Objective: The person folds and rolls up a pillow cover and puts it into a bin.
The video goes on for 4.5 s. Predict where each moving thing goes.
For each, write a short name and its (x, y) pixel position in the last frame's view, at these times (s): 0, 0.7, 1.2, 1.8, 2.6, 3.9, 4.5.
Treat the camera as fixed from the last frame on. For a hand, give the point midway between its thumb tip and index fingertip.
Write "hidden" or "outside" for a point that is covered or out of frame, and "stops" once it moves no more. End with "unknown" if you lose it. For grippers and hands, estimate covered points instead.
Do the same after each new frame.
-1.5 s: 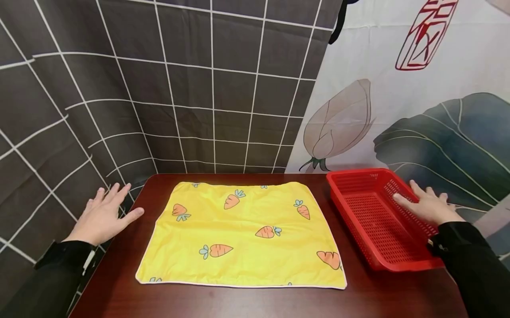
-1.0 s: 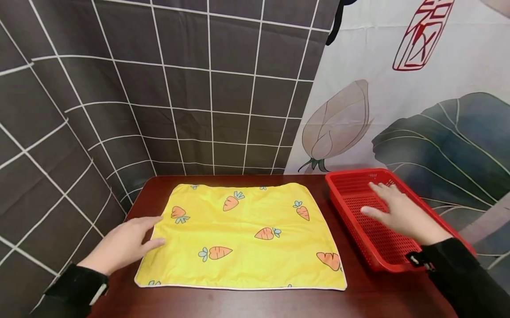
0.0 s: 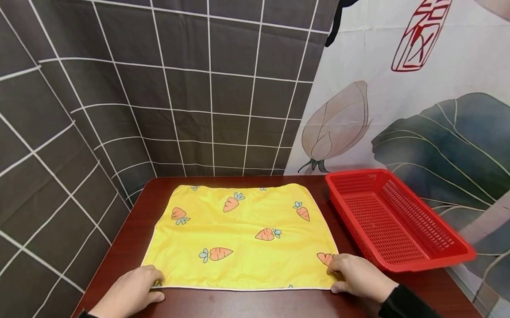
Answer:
yellow carrot-print pillow cover: (241, 235) (241, 235) (240, 234) (241, 234) (241, 234) (236, 248) (238, 236)
left hand: (163, 295) (147, 291) (145, 288) (145, 289) (131, 273) (127, 234) (146, 215)
right hand: (336, 288) (341, 281) (341, 277) (345, 278) (350, 277) (349, 228) (330, 199)

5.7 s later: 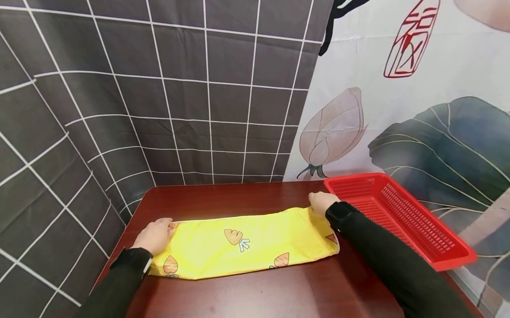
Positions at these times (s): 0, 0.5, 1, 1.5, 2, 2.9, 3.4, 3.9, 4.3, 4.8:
yellow carrot-print pillow cover: (241, 243) (242, 243) (239, 242) (238, 239) (236, 238) (237, 237) (237, 239) (237, 237) (237, 234) (236, 231)
left hand: (175, 228) (166, 229) (161, 229) (156, 228) (152, 230) (197, 257) (171, 277) (166, 268) (165, 260) (164, 247)
right hand: (317, 210) (315, 215) (311, 208) (309, 205) (316, 206) (292, 224) (307, 241) (309, 243) (311, 246) (313, 246)

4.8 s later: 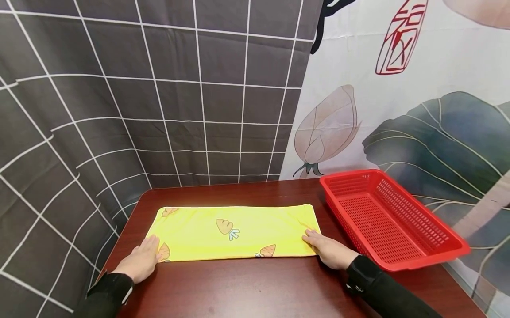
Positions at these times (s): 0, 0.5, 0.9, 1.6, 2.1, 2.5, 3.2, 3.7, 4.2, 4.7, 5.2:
yellow carrot-print pillow cover: (233, 231) (233, 231) (232, 231) (228, 229) (228, 230) (228, 230) (221, 232) (217, 241) stops
right hand: (309, 244) (309, 245) (309, 250) (302, 254) (303, 255) (303, 262) (289, 293) outside (281, 316) (293, 278) (296, 274)

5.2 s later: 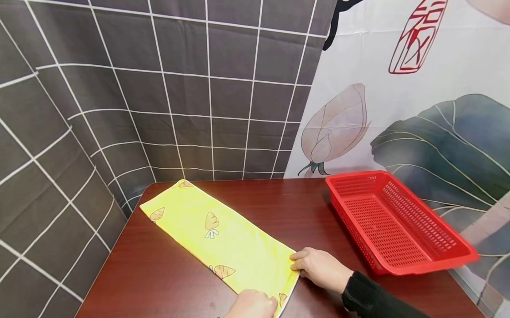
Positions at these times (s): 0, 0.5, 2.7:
right hand: (299, 273) (298, 277) (294, 258)

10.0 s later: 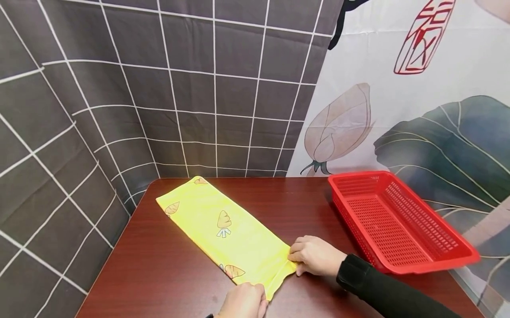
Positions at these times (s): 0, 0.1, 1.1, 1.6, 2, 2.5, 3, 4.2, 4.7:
left hand: (267, 306) (266, 306) (265, 307) (258, 299) unknown
right hand: (296, 265) (296, 264) (290, 257) (289, 257) (287, 255) (293, 261) (292, 256) (290, 256) (288, 251)

